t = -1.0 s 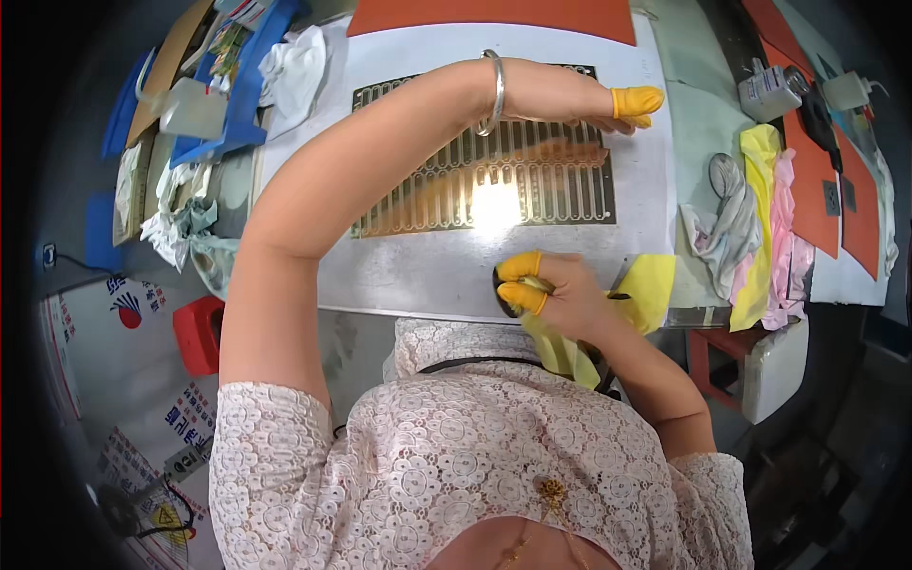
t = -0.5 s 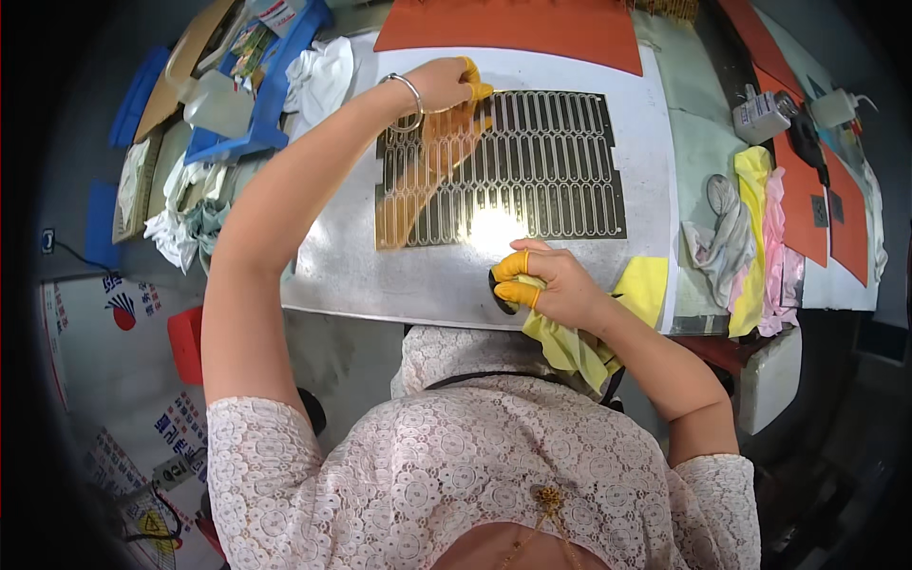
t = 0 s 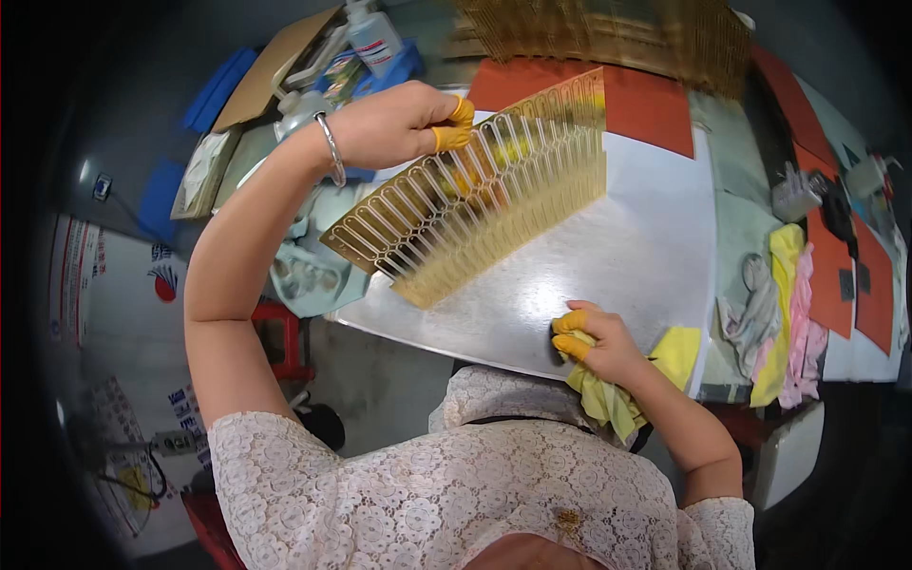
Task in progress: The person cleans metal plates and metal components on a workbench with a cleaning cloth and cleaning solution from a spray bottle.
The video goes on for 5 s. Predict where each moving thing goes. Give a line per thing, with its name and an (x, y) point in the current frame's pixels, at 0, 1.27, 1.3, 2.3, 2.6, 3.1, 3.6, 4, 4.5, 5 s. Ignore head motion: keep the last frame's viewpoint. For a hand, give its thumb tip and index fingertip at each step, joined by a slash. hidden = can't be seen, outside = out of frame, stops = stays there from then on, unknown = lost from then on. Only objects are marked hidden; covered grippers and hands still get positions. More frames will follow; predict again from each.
gold slotted metal plate: (482, 181) (399, 176) (394, 175) (375, 182) (374, 182) (375, 185) (375, 184) (374, 186) (376, 178) (379, 171)
left hand: (455, 139)/(448, 140) (386, 124)/(383, 118) (383, 125)/(380, 119) (355, 115)/(349, 116) (352, 115)/(344, 120) (353, 117)/(341, 124) (356, 116)/(344, 124) (350, 117)/(342, 122) (344, 130)/(345, 129) (343, 136)/(339, 140)

